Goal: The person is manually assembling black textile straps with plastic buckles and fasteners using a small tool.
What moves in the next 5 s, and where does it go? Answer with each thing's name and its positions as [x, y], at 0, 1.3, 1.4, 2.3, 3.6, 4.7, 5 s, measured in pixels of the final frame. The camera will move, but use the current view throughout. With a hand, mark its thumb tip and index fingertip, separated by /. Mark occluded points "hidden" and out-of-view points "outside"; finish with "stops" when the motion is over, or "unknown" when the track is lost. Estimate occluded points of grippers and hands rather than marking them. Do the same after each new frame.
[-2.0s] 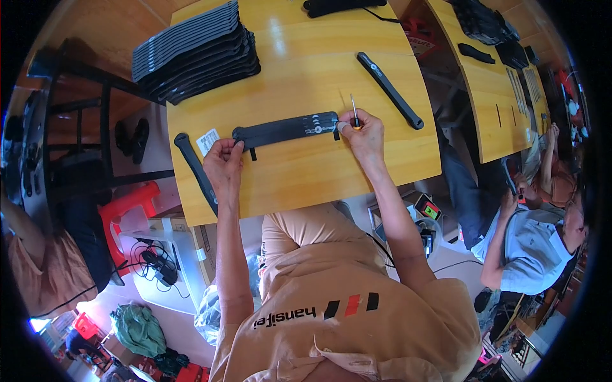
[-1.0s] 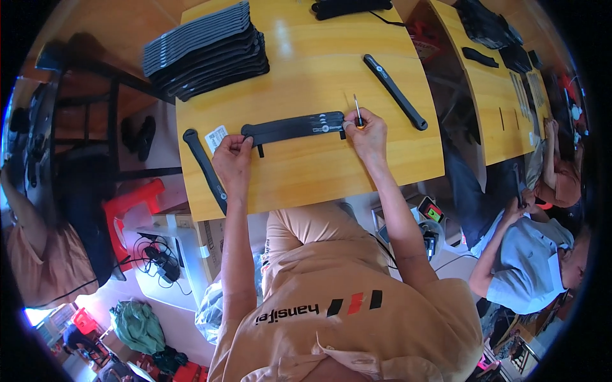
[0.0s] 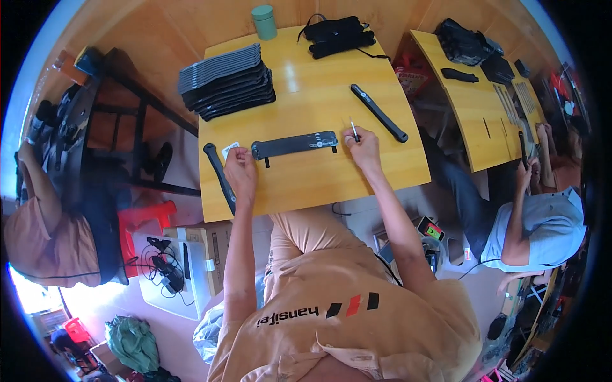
bundle of black straps: [220, 176] [220, 176] [220, 176] [220, 176] [240, 178] [218, 183] [214, 185]
small screwdriver with orange and black handle: [357, 138] [347, 148] [350, 146] hidden [298, 215] [315, 221] [316, 220]
left hand: [252, 153]/[248, 153] [303, 168]/[281, 141] [300, 169]/[277, 142] [293, 169]/[271, 141] [250, 201]/[262, 190] [254, 208]/[251, 192] [257, 208]/[250, 192]
right hand: [347, 138]/[345, 136] [343, 151]/[337, 137] [346, 149]/[339, 135] [349, 149]/[346, 136] [282, 219]/[271, 209] [309, 225]/[279, 206] [311, 224]/[279, 204]

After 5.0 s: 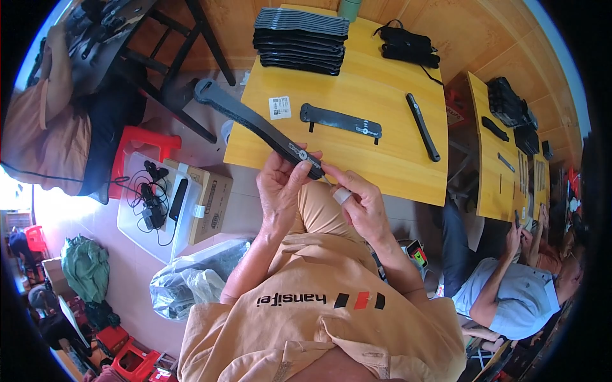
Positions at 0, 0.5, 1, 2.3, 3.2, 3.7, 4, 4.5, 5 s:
bundle of black straps: [258, 126] [252, 129] [257, 130] [272, 125] [275, 126] [293, 135] [313, 139] [333, 157] [329, 149]
small screwdriver with orange and black handle: [353, 195] [347, 195] [348, 197] [347, 221] [352, 224] [354, 213] [343, 197] [356, 202] [347, 192]
left hand: [306, 160]/[302, 144] [305, 162]/[297, 145] [308, 162]/[302, 147] [314, 174]/[315, 185] [314, 178]/[313, 194] [309, 175]/[307, 194] [319, 188]/[315, 206] [325, 196]/[315, 216] [330, 182]/[323, 204]
right hand: [343, 198]/[326, 166] [336, 188]/[323, 161] [335, 194]/[321, 170] [335, 195]/[320, 171] [340, 207]/[317, 176] [340, 193]/[327, 178] [326, 208]/[330, 202] [349, 192]/[355, 208] [337, 192]/[339, 204]

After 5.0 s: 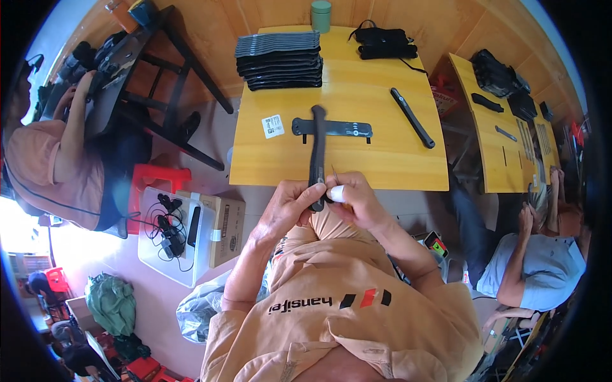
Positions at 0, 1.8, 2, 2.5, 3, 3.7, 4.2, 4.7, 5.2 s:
black strap with white logo: hidden [392, 135] [391, 179] [341, 184] [332, 154] [330, 140] stops
bundle of black straps: [318, 156] [250, 156] stops
small screwdriver with orange and black handle: [339, 191] [463, 152] [435, 178] [396, 171] [392, 157] [387, 143] stops
left hand: [322, 184]/[320, 207] [256, 181]/[256, 195] [270, 175]/[266, 168] [323, 196]/[322, 189] [297, 156]/[298, 158] [297, 137]/[294, 137] stops
right hand: [330, 192]/[334, 204] [449, 144]/[447, 137] [414, 177]/[405, 170] [376, 178]/[374, 170] [375, 155]/[373, 153] [372, 144]/[372, 140] stops

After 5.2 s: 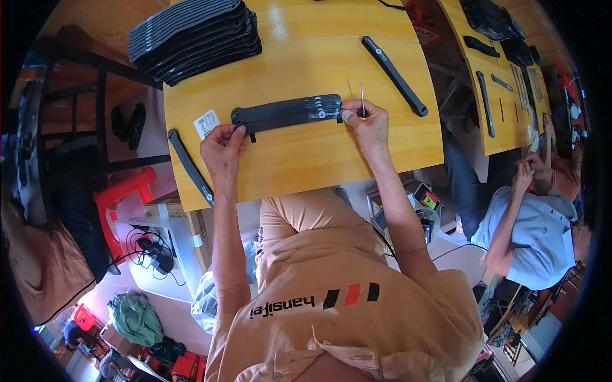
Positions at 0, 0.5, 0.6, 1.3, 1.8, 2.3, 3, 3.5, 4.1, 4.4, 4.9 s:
small screwdriver with orange and black handle: [363, 112] [362, 112] [363, 111] [361, 111] [360, 111] [357, 109] [353, 106] [351, 103] [364, 106] [389, 130] [367, 150]
left hand: [241, 127]/[239, 129] [242, 127]/[239, 128] [242, 127]/[239, 128] [242, 126]/[238, 128] [241, 125]/[239, 128] [241, 125]/[235, 128] [239, 122]/[235, 123] [235, 119]/[228, 126] [227, 124]/[226, 125] [195, 177]/[189, 175] [211, 189]/[201, 189]
right hand: [345, 112]/[343, 109] [344, 111]/[344, 108] [344, 111]/[344, 108] [345, 111]/[343, 109] [344, 111]/[343, 108] [344, 110]/[343, 108] [345, 107]/[343, 106] [342, 105]/[342, 103] [353, 108]/[351, 109] [371, 128]/[370, 126] [351, 148]/[346, 145]

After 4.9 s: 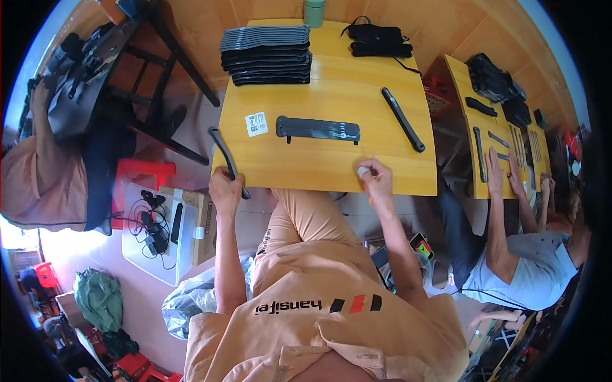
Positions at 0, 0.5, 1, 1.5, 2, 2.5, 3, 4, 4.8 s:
bundle of black straps: [229, 160] [266, 154] [248, 156] [243, 154] [239, 154] [244, 147] [249, 141] [260, 150] [259, 147]
small screwdriver with orange and black handle: [374, 172] [321, 201] [330, 205] [331, 204] [337, 223] [336, 216] [338, 215] [335, 210] [337, 221]
left hand: [240, 176]/[230, 174] [286, 173]/[286, 168] [268, 170]/[278, 165] [276, 172]/[280, 163] [286, 180]/[281, 166] [293, 176]/[286, 164] [290, 170]/[287, 160] [285, 178]/[296, 188] [293, 181]/[300, 189]
right hand: [361, 169]/[358, 166] [304, 188]/[303, 183] [323, 210]/[308, 182] [320, 211]/[304, 179] [322, 212]/[306, 181] [324, 202]/[308, 179] [324, 200]/[308, 178] [329, 208]/[307, 183] [328, 211]/[306, 183]

